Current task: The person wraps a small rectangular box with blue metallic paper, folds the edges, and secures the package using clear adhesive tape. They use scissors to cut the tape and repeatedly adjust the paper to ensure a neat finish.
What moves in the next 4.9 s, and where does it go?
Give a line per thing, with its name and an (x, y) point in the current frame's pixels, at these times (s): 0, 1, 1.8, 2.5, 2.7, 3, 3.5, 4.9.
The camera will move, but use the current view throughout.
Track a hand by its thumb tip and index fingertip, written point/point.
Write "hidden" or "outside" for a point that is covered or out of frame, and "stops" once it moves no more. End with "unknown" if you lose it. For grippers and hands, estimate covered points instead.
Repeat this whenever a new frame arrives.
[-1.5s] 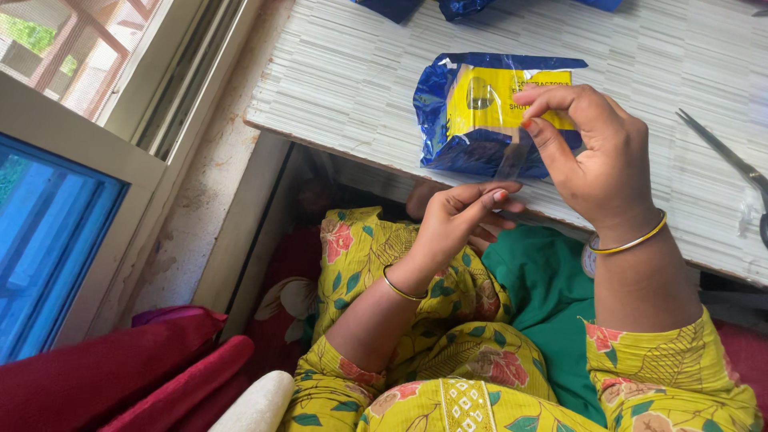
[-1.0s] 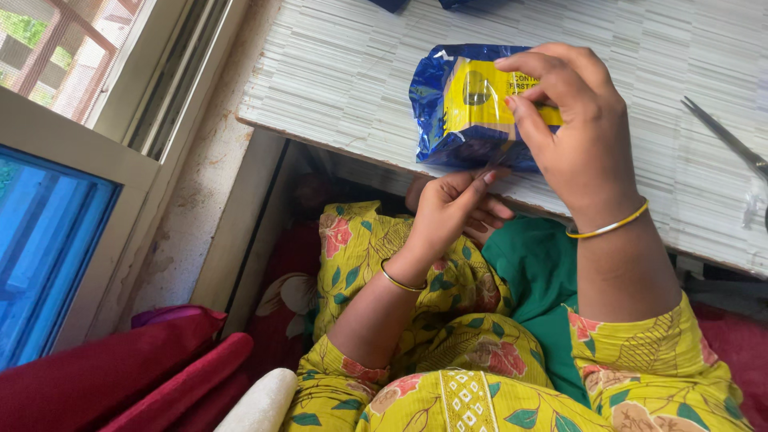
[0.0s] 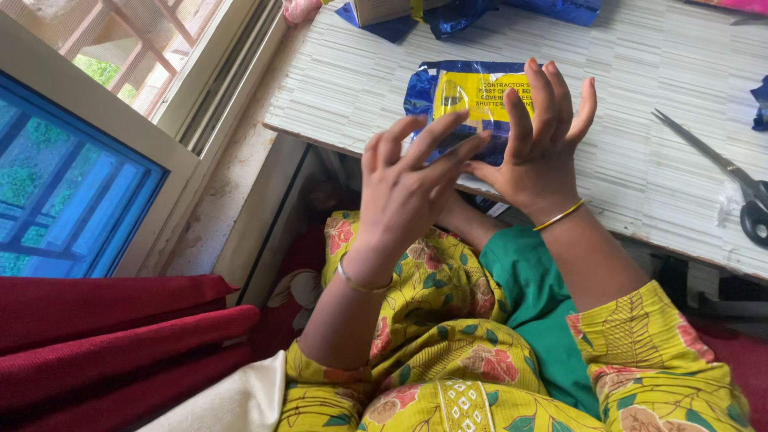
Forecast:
small box in blue metallic paper: (478, 108) (603, 130) (579, 154) (560, 199) (554, 185) (546, 181) (538, 182) (518, 136)
left hand: (454, 166)/(471, 139) (485, 148)/(524, 143) (486, 207)/(490, 188) (510, 247)/(506, 164) (517, 235)/(502, 157) (530, 243)/(502, 158) (517, 247)/(543, 129) (531, 228)/(541, 156)
right hand: (458, 162)/(515, 97) (589, 194)/outside (560, 171)/(623, 120) (584, 221)/(597, 183) (545, 205)/(569, 185) (540, 190)/(564, 186) (538, 199)/(556, 198) (521, 181)/(531, 163)

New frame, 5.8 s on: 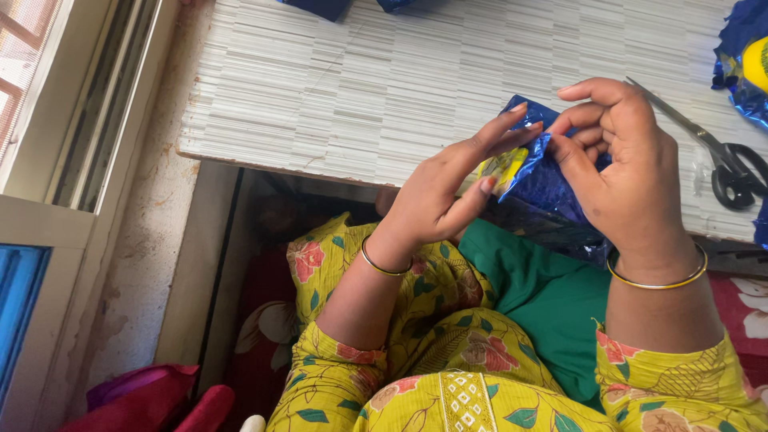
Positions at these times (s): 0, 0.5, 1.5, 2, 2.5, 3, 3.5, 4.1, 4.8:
small box in blue metallic paper: (542, 180) (533, 174) (550, 159) (554, 160) (557, 151) (524, 81) (511, 85) stops
black-handled scissors: (708, 142) (708, 142) (708, 142) (708, 142) (708, 142) (708, 142) (708, 142) (722, 174) (701, 192)
left hand: (508, 196)/(513, 111) (438, 134)/(429, 134) (552, 185)/(566, 160) (563, 185)/(592, 131) (562, 232)/(597, 126) (574, 148)/(590, 45) (590, 37)/outside (648, 142)/(655, 110) (674, 155)/(689, 142)
right hand: (551, 137)/(573, 95) (538, 138)/(563, 102) (646, 124)/(604, 104) (640, 142)/(645, 73) (641, 210)/(663, 162) (649, 116)/(656, 102) (636, 108)/(642, 113) (666, 115)/(682, 114) (714, 244)/(727, 199)

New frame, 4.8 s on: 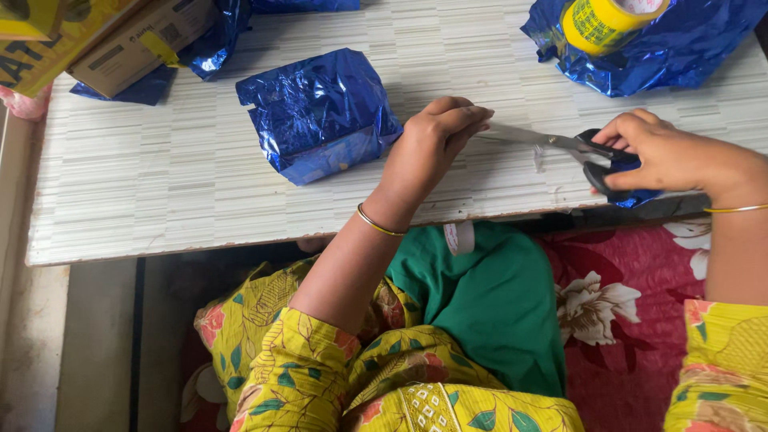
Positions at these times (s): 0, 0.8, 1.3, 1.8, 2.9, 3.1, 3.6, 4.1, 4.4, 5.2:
black-handled scissors: (566, 144) (536, 133) (549, 93) (548, 84) stops
strip of clear tape: hidden hidden hidden hidden (281, 143) (279, 129) (274, 130) (266, 125) (263, 124) (273, 107)
left hand: (483, 128)/(490, 113) (484, 130)/(491, 114) (475, 188)/(483, 174) (339, 221)/(323, 190) (304, 173)/(304, 173) (298, 162)/(296, 171) (297, 162)/(296, 188) (284, 161)/(230, 144) (296, 143)/(211, 72) (291, 133)/(264, 126)
right hand: (601, 189)/(602, 141) (575, 164)/(560, 125) (558, 136)/(556, 85) (350, 228)/(334, 187) (259, 120)/(266, 112) (259, 104)/(265, 98) (253, 102)/(260, 93) (253, 97)/(262, 87) (254, 99)/(258, 86) (253, 89)/(258, 75)

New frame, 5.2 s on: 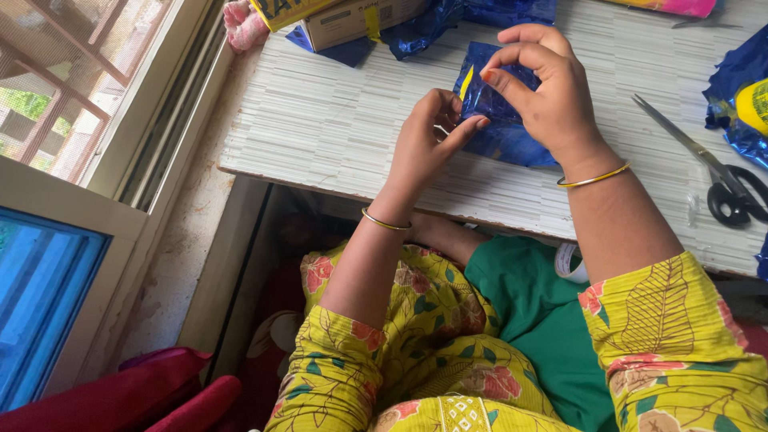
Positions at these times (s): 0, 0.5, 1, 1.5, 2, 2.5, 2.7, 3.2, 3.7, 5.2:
small box in blue metallic paper: (504, 106) (504, 103) (519, 107) (538, 102) (539, 104) (540, 115) (540, 115) (540, 115) (540, 115) (536, 108)
strip of clear tape: (484, 98) (489, 100) (506, 133) (520, 160) (546, 158) (549, 196) (545, 196) (518, 136) (510, 132) hidden
left hand: (483, 125)/(457, 112) (484, 127)/(458, 111) (496, 148)/(481, 80) (500, 152)/(515, 103) (498, 149)/(514, 102) (466, 163)/(497, 96) (520, 222)/(531, 181) (508, 162)/(516, 158) (498, 158)/(505, 159) (441, 105)/(452, 122)
right hand: (484, 77)/(491, 68) (497, 78)/(504, 74) (516, 119)/(521, 107) (534, 192)/(530, 195) (553, 190)/(565, 182) (558, 215)/(557, 175) (558, 208)/(559, 166) (532, 113)/(544, 79) (517, 100)/(523, 69) (484, 135)/(517, 60)

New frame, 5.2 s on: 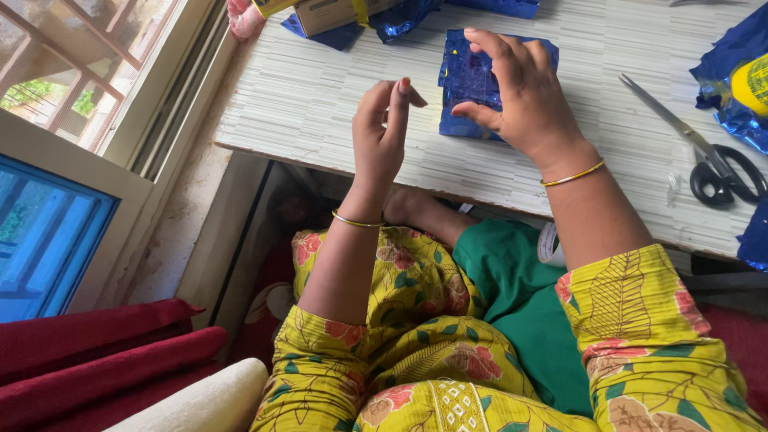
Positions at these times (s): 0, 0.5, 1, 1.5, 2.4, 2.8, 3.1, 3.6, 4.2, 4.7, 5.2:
small box in blue metallic paper: (492, 84) (507, 84) (507, 84) (521, 86) (520, 142) (509, 128) (469, 121) (475, 134) (492, 81) (502, 119) (481, 126)
left hand: (406, 84)/(420, 102) (476, 101)/(483, 63) (482, 96)/(502, 51) (533, 131)/(518, 21) (480, 191)/(468, 58) (477, 193)/(527, 31) (445, 176)/(394, 27) (448, 186)/(427, 71) (458, 121)/(496, 105) (463, 154)/(510, 169) (435, 190)/(483, 142)
right hand: (454, 115)/(475, 39) (515, 119)/(560, 22) (611, 112)/(610, 96) (609, 120)/(607, 105) (609, 125)/(613, 112) (617, 127)/(620, 109) (612, 133)/(617, 114) (610, 132)/(613, 113) stops

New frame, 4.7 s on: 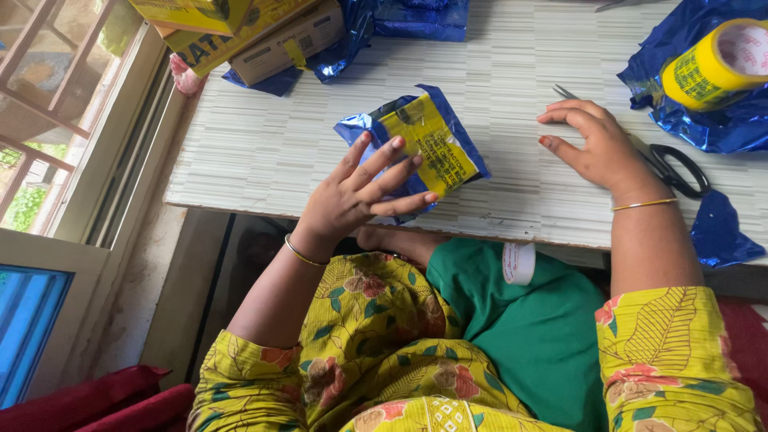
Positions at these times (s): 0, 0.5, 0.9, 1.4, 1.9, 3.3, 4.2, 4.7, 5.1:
small box in blue metallic paper: (416, 150) (391, 162) (393, 167) (406, 146) (405, 144) (405, 144) (393, 160) (382, 159) (382, 156)
scrap of blue metallic paper: (721, 233) (721, 233) (721, 233) (721, 233) (697, 233) (458, 247) (490, 266) (437, 233) (467, 213)
left hand: (398, 182)/(437, 196) (372, 223)/(403, 174) (439, 217)/(434, 178) (431, 200)/(427, 163) (413, 212)/(409, 177) (393, 186)/(372, 131) (407, 213)/(338, 135) (393, 203)/(364, 161) (392, 203)/(367, 167)
right hand: (541, 145)/(543, 122) (541, 144)/(541, 121) (541, 143)/(541, 123) (741, 115)/(729, 109) (707, 225)/(725, 223) (464, 225)/(467, 173) (490, 242)/(481, 201) (401, 230)/(403, 167) (425, 193)/(424, 149)

